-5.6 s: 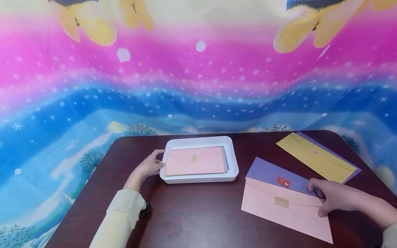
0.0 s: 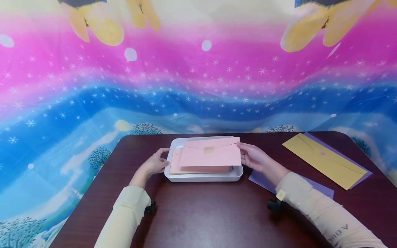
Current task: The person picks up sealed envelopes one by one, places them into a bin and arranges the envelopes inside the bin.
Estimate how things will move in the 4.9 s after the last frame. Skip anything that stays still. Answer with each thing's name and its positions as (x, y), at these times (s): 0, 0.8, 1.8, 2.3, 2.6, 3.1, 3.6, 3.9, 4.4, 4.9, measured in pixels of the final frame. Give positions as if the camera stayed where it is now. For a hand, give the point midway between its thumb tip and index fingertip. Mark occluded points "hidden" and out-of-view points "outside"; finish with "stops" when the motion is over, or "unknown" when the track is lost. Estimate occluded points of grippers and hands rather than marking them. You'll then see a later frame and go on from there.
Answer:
pink envelope with gold sticker: (210, 152) (201, 158) (199, 158) stops
right hand: (237, 144) (229, 148) (231, 146) (234, 143) (233, 144) (238, 141) (250, 143) (262, 144) (285, 156) (299, 178)

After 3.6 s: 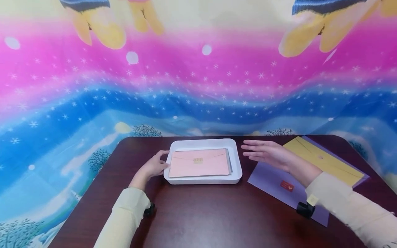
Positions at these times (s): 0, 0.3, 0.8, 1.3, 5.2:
right hand: (250, 145) (261, 146) (283, 158) (298, 180) unknown

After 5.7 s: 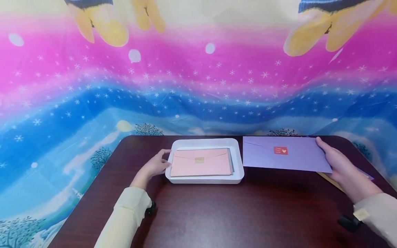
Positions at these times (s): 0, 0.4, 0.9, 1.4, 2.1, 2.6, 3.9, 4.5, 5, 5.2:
purple envelope with red heart sticker: hidden hidden (239, 151) (222, 151) (207, 157) (202, 160) (201, 163) stops

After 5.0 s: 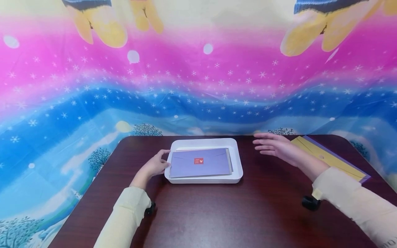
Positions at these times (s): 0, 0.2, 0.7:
right hand: (260, 137) (268, 138) (297, 140)

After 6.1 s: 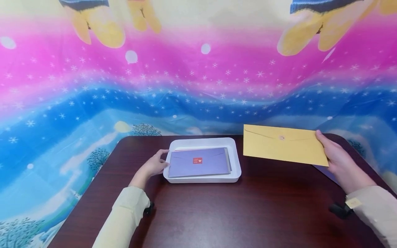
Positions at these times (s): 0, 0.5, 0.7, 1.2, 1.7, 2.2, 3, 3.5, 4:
yellow envelope: hidden hidden hidden (236, 147) (220, 150) (208, 155) (201, 159) (198, 159) (198, 162)

